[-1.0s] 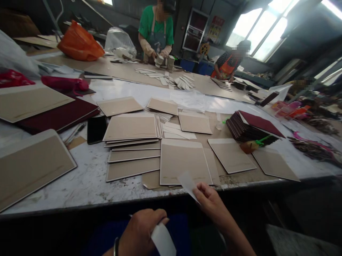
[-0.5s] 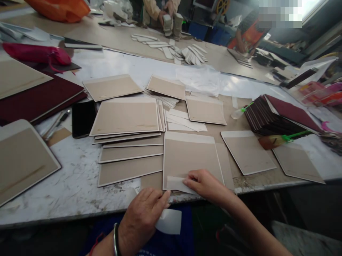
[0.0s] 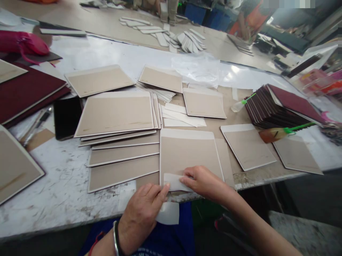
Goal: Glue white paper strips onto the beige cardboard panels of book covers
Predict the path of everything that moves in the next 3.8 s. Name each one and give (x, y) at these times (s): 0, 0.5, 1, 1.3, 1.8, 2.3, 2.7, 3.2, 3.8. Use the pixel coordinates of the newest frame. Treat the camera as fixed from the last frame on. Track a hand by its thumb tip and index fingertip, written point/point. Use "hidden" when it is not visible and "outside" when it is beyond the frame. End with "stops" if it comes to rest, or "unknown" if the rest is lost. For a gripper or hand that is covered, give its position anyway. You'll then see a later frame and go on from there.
white paper strip: (179, 183) (184, 182) (190, 181) (190, 181) (190, 181) (190, 182) (190, 181) (191, 180) (194, 181)
left hand: (161, 198)/(171, 185) (154, 199)/(171, 185) (149, 201)/(172, 187) (152, 201)/(175, 187) (153, 199)/(175, 188) (153, 198)/(173, 188) (150, 198)/(172, 187) (147, 199)/(173, 187) (151, 200)/(172, 186)
right hand: (182, 179)/(189, 187) (196, 178)/(200, 181) (215, 175)/(219, 176) (215, 176)/(218, 176) (215, 176)/(218, 177) (216, 177)/(219, 178) (215, 177)/(220, 179) (234, 176)/(235, 180) (200, 206)/(205, 186)

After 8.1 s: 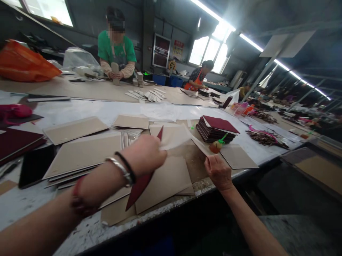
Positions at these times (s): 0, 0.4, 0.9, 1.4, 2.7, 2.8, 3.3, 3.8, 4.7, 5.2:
maroon book cover with beige panel: (145, 174) (138, 176) stops
maroon book cover with beige panel: (203, 147) (208, 145) (184, 151) (165, 176) stops
white paper strip: hidden hidden hidden hidden hidden hidden (148, 247) (154, 200) (150, 192) (151, 192)
white paper strip: (175, 139) (185, 155) (122, 180) (117, 187) (142, 243) (145, 244) outside (134, 230) stops
left hand: (162, 154)/(159, 161) (179, 163)/(179, 169) (131, 184)/(129, 198) (124, 190)/(126, 201) (148, 222)/(150, 233) (151, 229)/(147, 240) (147, 226)/(153, 238) (132, 238)/(131, 235) (132, 206)/(142, 195) (130, 209)/(141, 194)
right hand: (208, 158)/(209, 161) (220, 153)/(220, 155) (184, 160)/(185, 167) (139, 202)/(138, 210) (149, 214)/(153, 226) (149, 217)/(155, 225) (148, 218)/(151, 231) (157, 194)/(162, 203) (152, 187)/(156, 193) (152, 186)/(155, 191)

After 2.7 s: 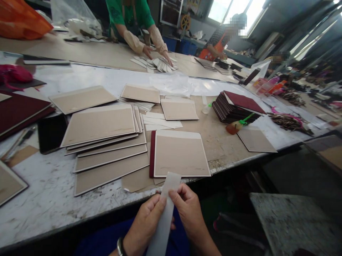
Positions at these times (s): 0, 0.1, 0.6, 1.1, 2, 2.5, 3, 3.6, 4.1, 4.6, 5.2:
white paper strip: hidden hidden (170, 215) (172, 175) (167, 168) (168, 167) (168, 168) (178, 168) (180, 169) stops
white paper strip: (165, 212) (169, 214) (162, 223) (155, 200) (157, 198) (155, 198) (157, 198) (158, 199) (158, 201) stops
left hand: (170, 196)/(170, 203) (176, 203)/(168, 209) (170, 200)/(173, 207) (154, 206)/(153, 203) (152, 179)/(160, 170) (149, 181)/(159, 169) (148, 181)/(160, 171) (152, 186)/(164, 172) (152, 187)/(165, 174) (152, 187)/(166, 174) (151, 187)/(161, 174)
right hand: (170, 189)/(173, 198) (170, 191)/(175, 198) (169, 192)/(172, 202) (175, 170)/(181, 179) (169, 163)/(172, 168) (168, 162)/(171, 167) (168, 162)/(171, 167) (200, 165)/(203, 168) (200, 165)/(204, 166) (199, 166)/(203, 166) (215, 168)/(212, 173)

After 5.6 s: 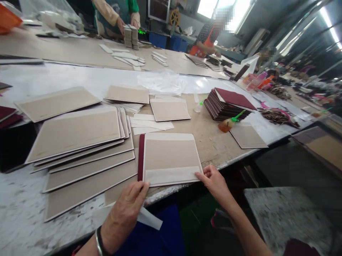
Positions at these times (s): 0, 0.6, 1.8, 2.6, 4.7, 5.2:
maroon book cover with beige panel: (172, 159) (172, 159) (172, 159) (172, 159) (150, 167) (150, 164)
white paper strip: (173, 175) (173, 175) (174, 174) (173, 173) (148, 184) (148, 184)
white paper strip: (147, 218) (146, 218) (146, 217) (146, 217) (95, 211) (107, 206)
left hand: (138, 197)/(152, 183) (132, 198)/(153, 184) (131, 200)/(152, 184) (133, 198)/(153, 184) (109, 189)/(130, 184) unknown
right hand: (198, 172)/(204, 174) (199, 173)/(202, 173) (200, 172)/(200, 173) (205, 169)/(205, 172) unknown

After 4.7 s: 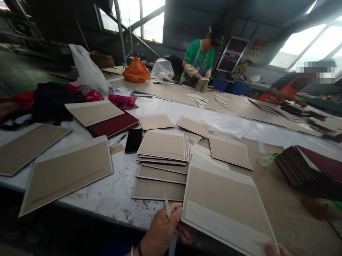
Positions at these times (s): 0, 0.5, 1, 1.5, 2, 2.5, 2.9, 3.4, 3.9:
maroon book cover with beige panel: (224, 210) (222, 205) (240, 206) (260, 207) (234, 209) (225, 192) stops
maroon book cover with beige panel: (162, 144) (162, 144) (162, 144) (162, 144) (162, 144) (162, 144) (164, 145) (165, 143) (197, 169)
white paper strip: (169, 217) (175, 218) (180, 220) (177, 215) (191, 209) (158, 178) (137, 155) (129, 153) (150, 179)

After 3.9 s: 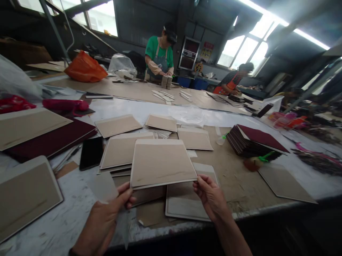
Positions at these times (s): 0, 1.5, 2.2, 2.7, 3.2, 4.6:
maroon book cover with beige panel: (162, 163) (189, 187) stops
white paper strip: (107, 191) (208, 244) (191, 212) (192, 210) (190, 205) (193, 208)
left hand: (132, 188)/(131, 182) (169, 248)/(173, 238) (159, 218)/(165, 210) (159, 212)/(169, 204) (158, 214)/(170, 205) (161, 218)/(177, 207)
right hand: (197, 177)/(197, 177) (197, 219)/(199, 229) (177, 206)/(186, 210) (177, 204)/(186, 207) (206, 205)/(212, 210) (219, 209)/(222, 213)

